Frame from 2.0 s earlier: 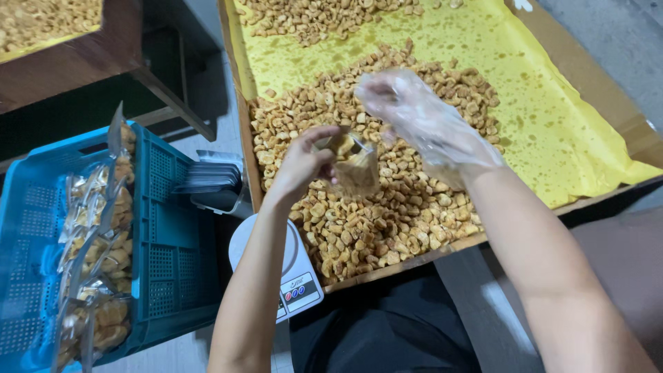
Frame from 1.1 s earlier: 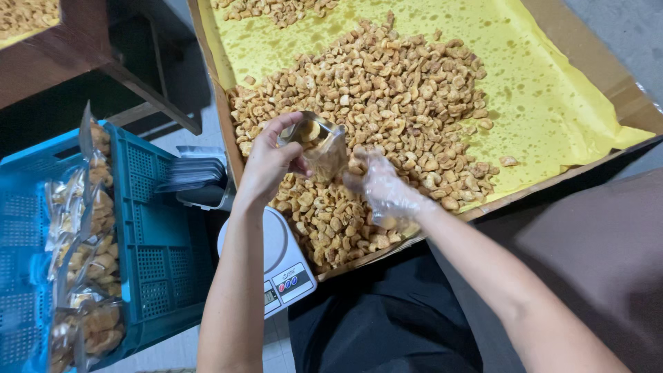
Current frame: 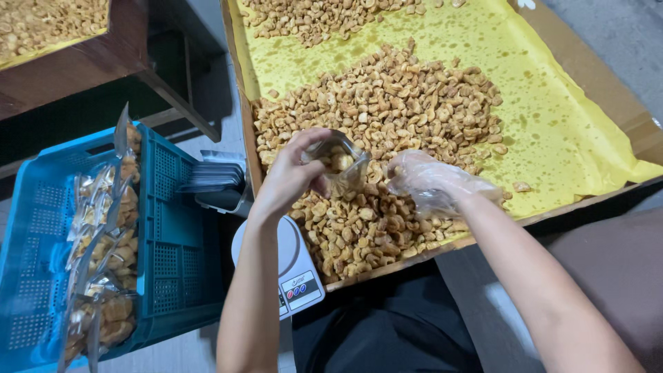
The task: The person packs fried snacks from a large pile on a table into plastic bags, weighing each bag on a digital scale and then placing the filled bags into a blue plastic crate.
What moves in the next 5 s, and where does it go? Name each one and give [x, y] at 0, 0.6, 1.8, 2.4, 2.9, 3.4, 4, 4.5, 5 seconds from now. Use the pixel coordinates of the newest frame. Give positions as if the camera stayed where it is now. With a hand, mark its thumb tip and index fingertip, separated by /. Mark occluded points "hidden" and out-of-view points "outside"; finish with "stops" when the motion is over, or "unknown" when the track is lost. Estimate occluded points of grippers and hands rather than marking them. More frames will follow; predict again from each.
clear zip pouch of fried snacks: [341, 167] [349, 172] [232, 251] [232, 251] [232, 251] [232, 251] [232, 251] [243, 246] [247, 248]
left hand: [325, 170]/[335, 139] [328, 162]/[337, 133] [156, 270]/[158, 252] [133, 312]/[151, 303] [226, 340]/[192, 326] [222, 331]/[194, 317] [202, 346]/[175, 326] [248, 266]/[230, 237] [209, 208]/[200, 208]
right hand: [393, 190]/[391, 181] [321, 136]/[315, 123] [351, 237]/[348, 224] [366, 226]/[360, 221] [335, 226]/[337, 226] [332, 218]/[341, 217] [231, 236]/[226, 214] [307, 244]/[306, 227] [312, 231]/[314, 231]

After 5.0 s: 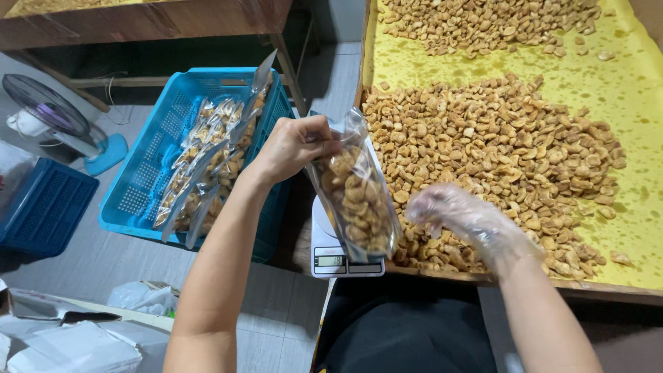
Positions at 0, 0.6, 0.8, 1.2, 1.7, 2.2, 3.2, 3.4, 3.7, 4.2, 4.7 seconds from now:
clear zip pouch of fried snacks: [354, 192] [375, 296] [371, 297] [370, 303] [364, 303] [367, 301] stops
left hand: [338, 147]/[329, 145] [359, 240]/[355, 211] [356, 237]/[356, 229] [354, 247]/[341, 238] [364, 240]/[363, 229] [337, 258]/[324, 249] [320, 249]/[315, 245] [324, 241]/[319, 249] [333, 235]/[339, 237] [336, 229]/[339, 229] [344, 236]/[338, 227]
right hand: [412, 199]/[407, 203] [384, 236]/[376, 232] [381, 238]/[369, 233] [380, 239]/[376, 240] [374, 239]/[370, 237] [382, 240]/[377, 236] [375, 234]/[378, 248] [373, 233]/[370, 242] [370, 233]/[368, 241] [370, 233]/[370, 245] [376, 235]/[374, 243]

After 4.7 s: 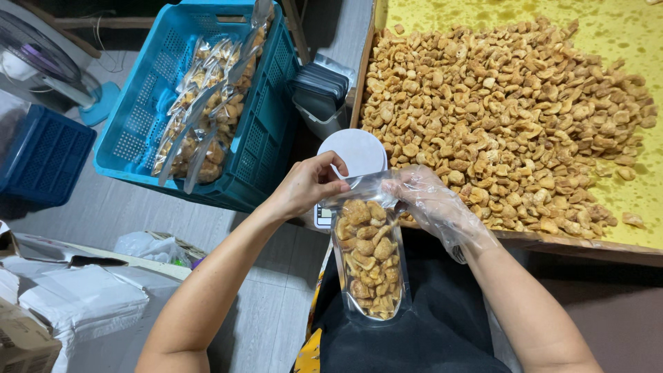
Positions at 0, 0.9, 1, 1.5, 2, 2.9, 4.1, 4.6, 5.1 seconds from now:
left hand: [348, 188]/[342, 178] [338, 197]/[328, 186] [332, 196]/[331, 185] [335, 192]/[345, 166] [327, 199]/[349, 179] [328, 193]/[351, 178] [345, 185]/[343, 177] [350, 180]/[345, 177] [356, 186]/[341, 177]

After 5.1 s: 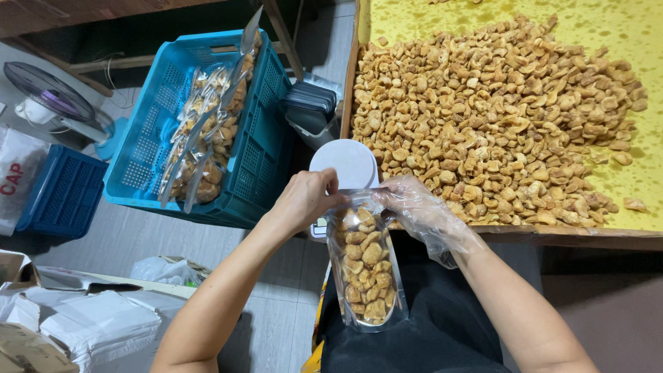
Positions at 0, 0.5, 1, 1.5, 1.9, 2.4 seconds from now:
left hand: [344, 200]/[329, 193] [347, 189]/[346, 184] [343, 187]/[346, 185] stops

